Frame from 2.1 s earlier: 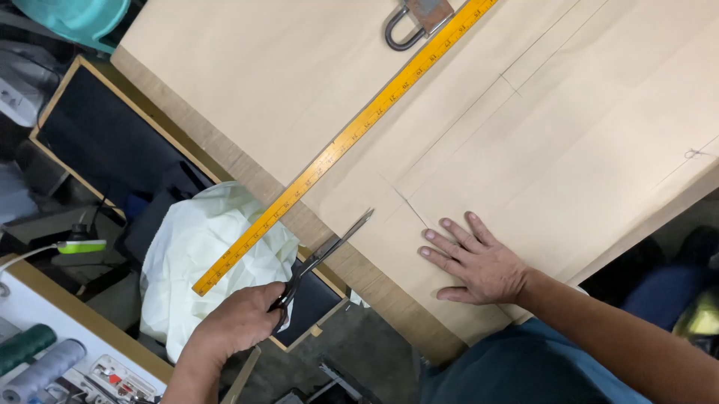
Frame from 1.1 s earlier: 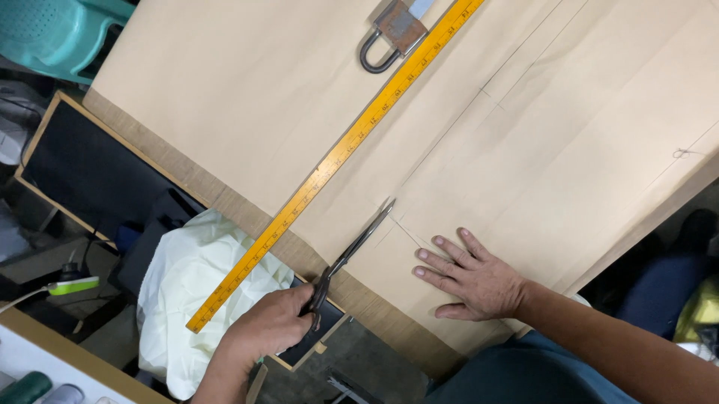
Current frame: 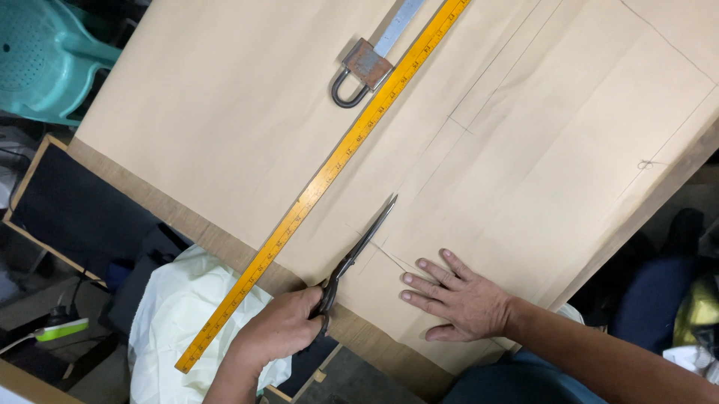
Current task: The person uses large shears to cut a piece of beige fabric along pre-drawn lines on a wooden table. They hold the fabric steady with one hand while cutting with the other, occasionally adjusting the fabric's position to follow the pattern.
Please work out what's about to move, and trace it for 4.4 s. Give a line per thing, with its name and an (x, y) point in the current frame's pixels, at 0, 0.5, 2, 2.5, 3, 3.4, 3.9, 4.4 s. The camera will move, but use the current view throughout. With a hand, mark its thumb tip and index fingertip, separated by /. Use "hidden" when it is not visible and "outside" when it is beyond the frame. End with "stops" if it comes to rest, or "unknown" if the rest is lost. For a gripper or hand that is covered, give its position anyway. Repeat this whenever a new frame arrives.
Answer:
large black-handled shears: (351, 257) (362, 241) (403, 189) (414, 175) (432, 148) (434, 139) (455, 112) (477, 91)
left hand: (321, 316)/(313, 322) (335, 299)/(336, 303) (381, 243)/(383, 254) (386, 227)/(396, 234) (400, 205)/(412, 210) (405, 196)/(414, 201) (428, 168)/(432, 176) (453, 150)/(456, 157)
right hand: (424, 341)/(401, 294) (425, 342)/(402, 293) (430, 338)/(407, 291) (430, 338)/(407, 291) (434, 305)/(408, 290) (462, 248)/(462, 186) (461, 247)/(464, 185) (465, 254)/(466, 187)

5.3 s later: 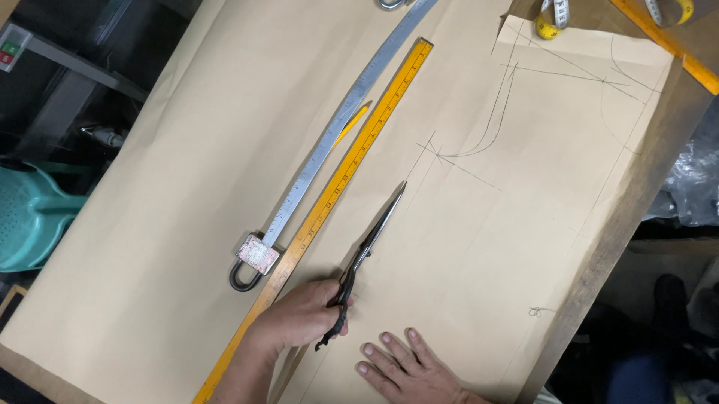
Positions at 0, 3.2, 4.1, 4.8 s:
large black-handled shears: (364, 250) (395, 174) (256, 285) (256, 285)
left hand: (339, 315)/(351, 312) (383, 238)/(369, 239) outside outside
right hand: (375, 379)/(357, 365) (418, 337)/(386, 329) outside/(413, 354) outside

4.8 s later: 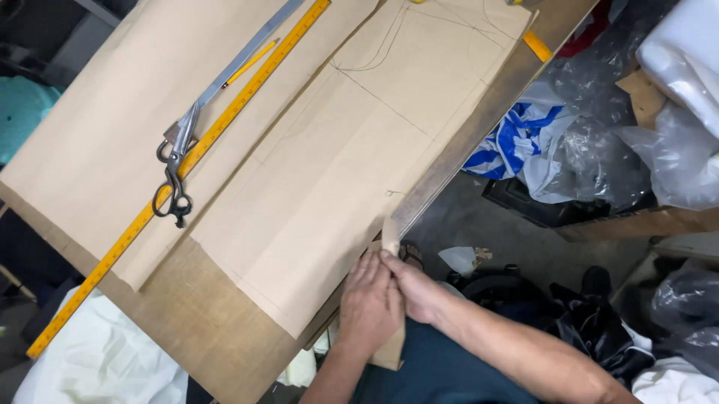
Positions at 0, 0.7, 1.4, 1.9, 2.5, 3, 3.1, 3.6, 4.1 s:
large black-handled shears: (178, 157) (178, 157) (178, 157) (178, 157) (178, 157) (178, 157) (183, 157) (179, 161) (257, 223)
beige pattern piece with drawn lines: (359, 157) (357, 144) (357, 165) (416, 191) (397, 141) (389, 135) (380, 129) stops
long beige offcut strip: (391, 297) (474, 305) hidden hidden hidden hidden hidden hidden hidden
left hand: (392, 282)/(388, 251) (389, 198)/(390, 196) (391, 229)/(351, 213) (411, 245)/(383, 220) (415, 232)/(381, 214) (185, 208)/(180, 209) (185, 202)/(173, 207) (201, 206)/(191, 208) (224, 262)/(224, 237)
right hand: (378, 253)/(361, 258) (466, 305)/(463, 303) (526, 215)/(536, 206) (420, 206)/(416, 158) (418, 183)/(411, 149) (381, 180)/(392, 154) (381, 179)/(391, 155) (375, 180)/(388, 152) (373, 169)/(390, 144)

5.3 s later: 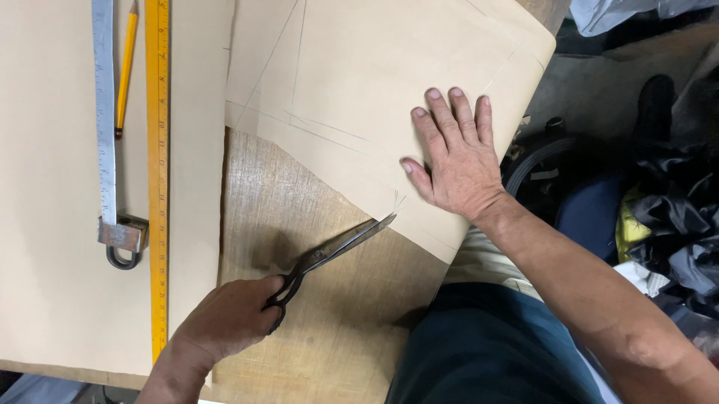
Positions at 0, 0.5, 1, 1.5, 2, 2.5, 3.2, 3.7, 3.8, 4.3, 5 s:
large black-handled shears: (311, 260) (311, 262) (336, 285) (374, 304) (380, 301) (383, 304) (389, 299) (393, 300) (395, 299) (398, 295) (401, 292)
beige pattern piece with drawn lines: (393, 107) (393, 107) (393, 107) (403, 101) (410, 104) (404, 99) (401, 98) (403, 95) stops
left hand: (273, 310)/(272, 311) (269, 309)/(273, 309) (316, 345)/(311, 332) (385, 352)/(378, 351) (392, 348)/(386, 343) (398, 350)/(393, 351) (404, 348)/(402, 349) (410, 347)/(409, 349) (412, 347)/(412, 348) (418, 343)/(415, 344) (426, 339)/(422, 345)
right hand: (402, 161)/(418, 108) (402, 161)/(418, 108) (403, 163)/(418, 105) (407, 185)/(392, 130) (411, 191)/(390, 138) (413, 191)/(389, 139) (415, 201)/(388, 139) (419, 205)/(390, 138) (419, 205)/(391, 140) (421, 200)/(392, 134) (424, 191)/(387, 117)

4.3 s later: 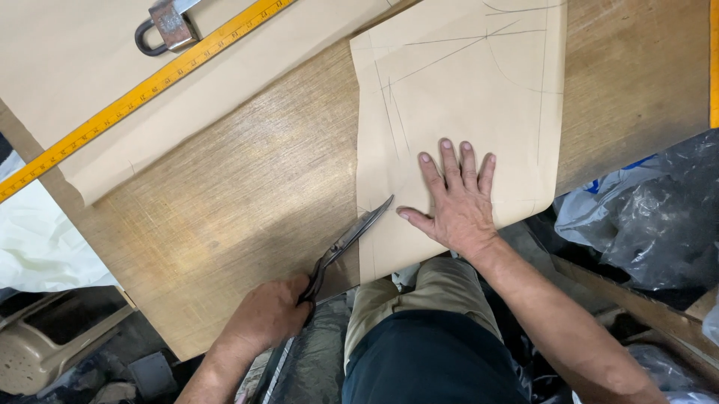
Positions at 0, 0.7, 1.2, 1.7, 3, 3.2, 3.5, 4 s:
large black-handled shears: (334, 252) (337, 253) (340, 256) (345, 258) (357, 255) (359, 255) (364, 255) (373, 255)
left hand: (305, 305)/(301, 305) (312, 308)/(304, 311) (318, 311)/(306, 310) (325, 314)/(314, 316) (340, 317)/(339, 316) (344, 315)/(342, 317) (354, 314)/(353, 310) (365, 313)/(372, 294)
right hand: (399, 212)/(423, 153) (407, 207)/(431, 140) (404, 209)/(432, 145) (401, 210)/(434, 149) (412, 204)/(437, 151) stops

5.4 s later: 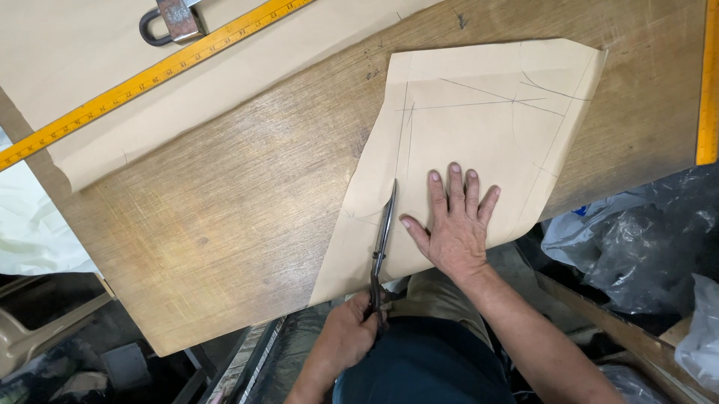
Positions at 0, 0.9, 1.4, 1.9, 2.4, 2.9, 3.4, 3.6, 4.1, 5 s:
large black-handled shears: (379, 256) (389, 232) (393, 218) (396, 206) (401, 190) (402, 190) (403, 175) (406, 164) (408, 152) (230, 213)
small curved beige offcut: (374, 163) (374, 163) (374, 163) (374, 163) (374, 163) (374, 163) (374, 163) (374, 163) (374, 163) (195, 196)
left hand: (377, 314)/(394, 299) (390, 290)/(406, 277) (395, 277)/(410, 269) (399, 262)/(411, 252) (405, 246)/(418, 244) (406, 248)/(413, 238) (408, 232)/(418, 223) (410, 220)/(420, 213) (410, 211)/(422, 204) (252, 261)/(238, 266)
right hand: (402, 218)/(435, 172) (405, 216)/(435, 172) (405, 216)/(434, 172) (407, 220)/(435, 175) (408, 226)/(436, 182) (425, 112)/(428, 70) (424, 111)/(429, 66) (423, 110)/(429, 65) (422, 110)/(429, 64) (439, 82)/(452, 38)

